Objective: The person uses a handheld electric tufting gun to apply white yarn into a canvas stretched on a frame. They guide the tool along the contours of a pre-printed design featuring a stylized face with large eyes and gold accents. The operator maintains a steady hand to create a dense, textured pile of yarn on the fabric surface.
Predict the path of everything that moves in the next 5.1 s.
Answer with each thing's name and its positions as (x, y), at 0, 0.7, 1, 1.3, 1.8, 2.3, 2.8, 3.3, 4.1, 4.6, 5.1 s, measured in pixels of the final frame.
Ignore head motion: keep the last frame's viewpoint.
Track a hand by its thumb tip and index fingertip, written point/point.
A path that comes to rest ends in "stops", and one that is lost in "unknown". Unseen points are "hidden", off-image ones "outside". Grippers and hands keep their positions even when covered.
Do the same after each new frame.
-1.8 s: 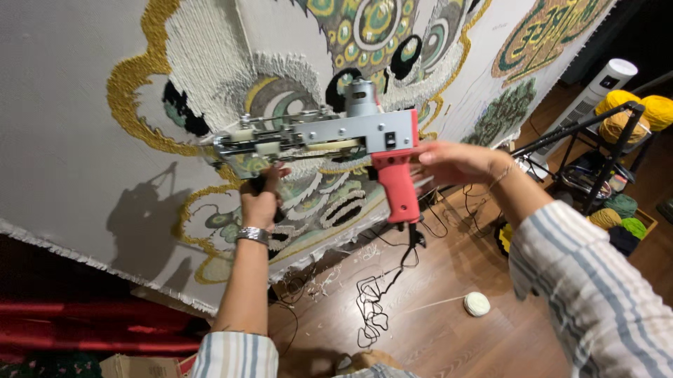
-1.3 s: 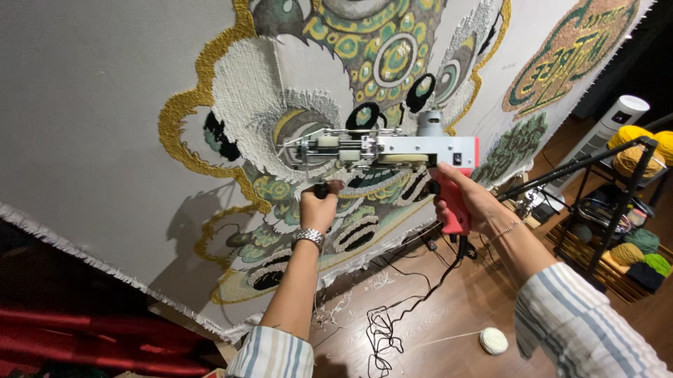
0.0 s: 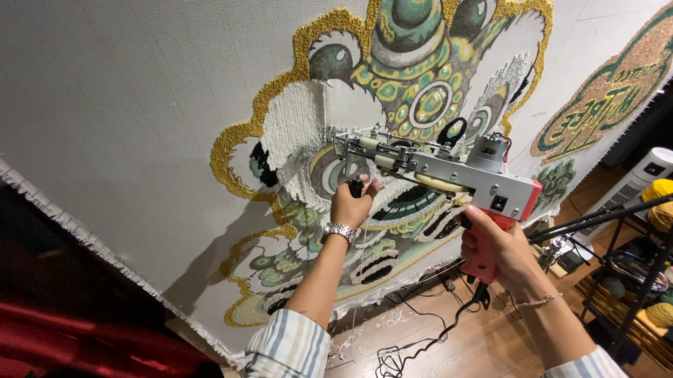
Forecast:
red and silver tufting gun: (463, 181) (446, 176) (438, 170) (422, 167) (385, 178) (376, 175) (376, 169) (379, 161) (385, 149) (387, 139) (388, 134)
left hand: (379, 182)/(365, 180) (367, 176)/(358, 178) (362, 172)/(352, 173) (351, 169)/(343, 176) (312, 165)/(303, 172) (295, 162)/(287, 159) (294, 155)/(286, 154) (297, 144)/(287, 144) (299, 134)/(290, 136) (298, 122)/(290, 127) (298, 116)/(289, 124)
right hand: (471, 211)/(465, 222) (450, 207)/(446, 218) (442, 200)/(438, 210) (420, 199)/(422, 207) (379, 214)/(383, 221) (366, 211)/(371, 219) (365, 204)/(371, 215) (367, 193)/(373, 201) (373, 184)/(378, 194) (377, 173)/(382, 183) (377, 170)/(384, 182)

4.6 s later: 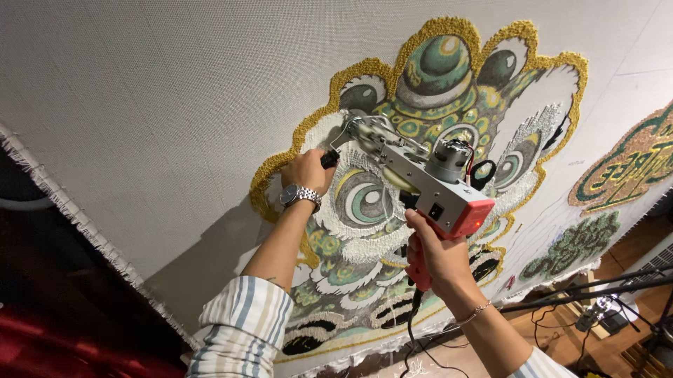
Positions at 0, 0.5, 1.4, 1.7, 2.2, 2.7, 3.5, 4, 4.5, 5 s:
red and silver tufting gun: (421, 182) (422, 178) (432, 178) (460, 174) (513, 188) (485, 215) (464, 208) (418, 213) (410, 218) (410, 212)
left hand: (336, 159)/(327, 163) (337, 154)/(327, 160) (349, 161)/(341, 169) (394, 178)/(384, 172) (421, 195)/(420, 198) (407, 220)/(409, 223) (393, 214)/(388, 218) (357, 204)/(347, 212) (345, 194)/(333, 198) (340, 189)/(331, 200)
right hand: (410, 214)/(414, 223) (411, 211)/(416, 223) (422, 214)/(425, 223) (460, 216)/(454, 221) (527, 234)/(500, 232) (496, 254)/(474, 254) (469, 243)/(452, 247) (414, 247)/(420, 261) (401, 250)/(401, 255) (399, 243)/(402, 254)

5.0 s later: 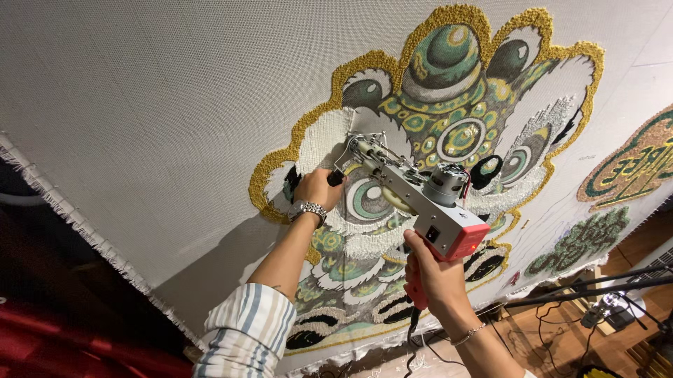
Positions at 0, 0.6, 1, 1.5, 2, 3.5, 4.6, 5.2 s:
red and silver tufting gun: (421, 203) (423, 187) (429, 183) (439, 183) (498, 184) (494, 211) (579, 269) (635, 304)
left hand: (347, 178)/(336, 189) (345, 166)/(334, 173) (351, 159)/(339, 169) (361, 161)/(349, 171) (418, 181)/(419, 178) (413, 215)/(409, 218) (455, 269)/(433, 245) outside
right hand: (409, 236)/(412, 247) (411, 224)/(416, 233) (417, 216)/(423, 229) (430, 221)/(431, 230) (502, 229)/(484, 225) (504, 251)/(477, 254) (589, 316)/(566, 323) (634, 349)/(628, 368)

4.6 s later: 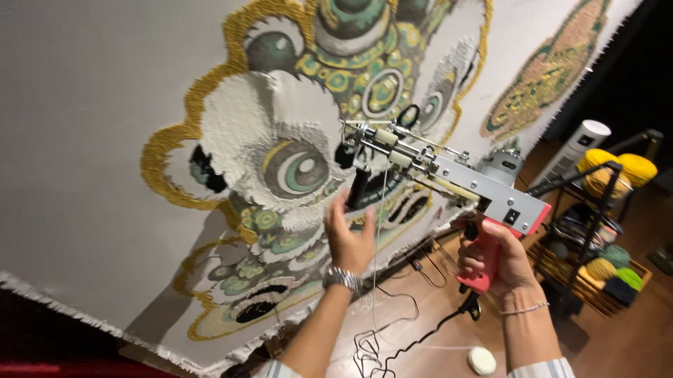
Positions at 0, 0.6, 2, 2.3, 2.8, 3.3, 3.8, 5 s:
red and silver tufting gun: (475, 187) (519, 205) (488, 200) (482, 203) (460, 175) (430, 138) (410, 150) (404, 156)
left hand: (376, 212)/(353, 194) (490, 311)/(487, 312) (395, 214)/(398, 212) (389, 215)/(393, 216) (363, 201)/(363, 196) (331, 156)/(332, 160) (322, 172)/(326, 178) (316, 178)/(318, 179)
right hand: (487, 225)/(472, 236) (521, 242)/(518, 258) (513, 239)/(480, 242) (504, 238)/(472, 242) (479, 214)/(450, 218) (448, 184)/(429, 190) (426, 194)/(400, 201) (418, 195)/(394, 203)

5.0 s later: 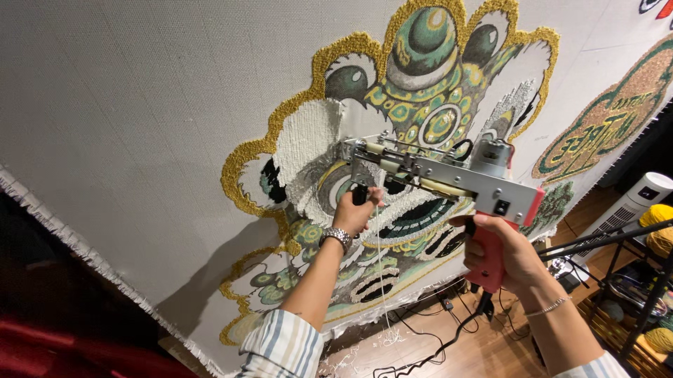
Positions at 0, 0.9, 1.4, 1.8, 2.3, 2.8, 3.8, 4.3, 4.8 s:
red and silver tufting gun: (467, 183) (469, 187) (457, 179) (425, 172) (412, 178) (411, 177) (411, 166) (412, 162) (415, 160)
left hand: (379, 191)/(379, 193) (382, 192)/(379, 197) (374, 185)/(373, 191) (364, 180)/(360, 184) (355, 178)/(350, 182) (350, 174)/(347, 182) (347, 160)/(342, 173) (347, 156)/(343, 167) (349, 152)/(345, 164)
right hand: (480, 218)/(453, 223) (484, 223)/(452, 226) (466, 212)/(440, 218) (427, 209)/(418, 214) (407, 213)/(406, 220) (406, 211)/(408, 221) (406, 201)/(405, 212) (407, 196)/(406, 207) (410, 193)/(406, 203)

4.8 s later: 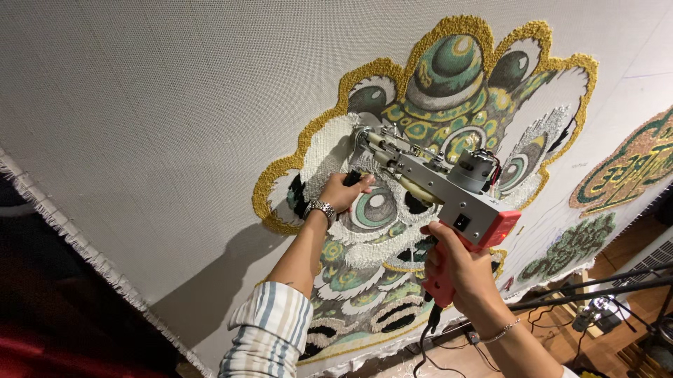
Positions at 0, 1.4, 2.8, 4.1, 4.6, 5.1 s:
red and silver tufting gun: (441, 190) (447, 189) (520, 198) (468, 186) (503, 213) (524, 225)
left hand: (372, 179)/(368, 191) (381, 179)/(375, 188) (422, 198)/(424, 199) (399, 188)/(399, 190) (416, 207)/(416, 211) (368, 153)/(360, 154)
right hand: (435, 225)/(430, 235) (441, 229)/(437, 239) (541, 246)/(514, 249) (476, 225)/(459, 232) (526, 256)/(492, 256) (546, 278)/(507, 269)

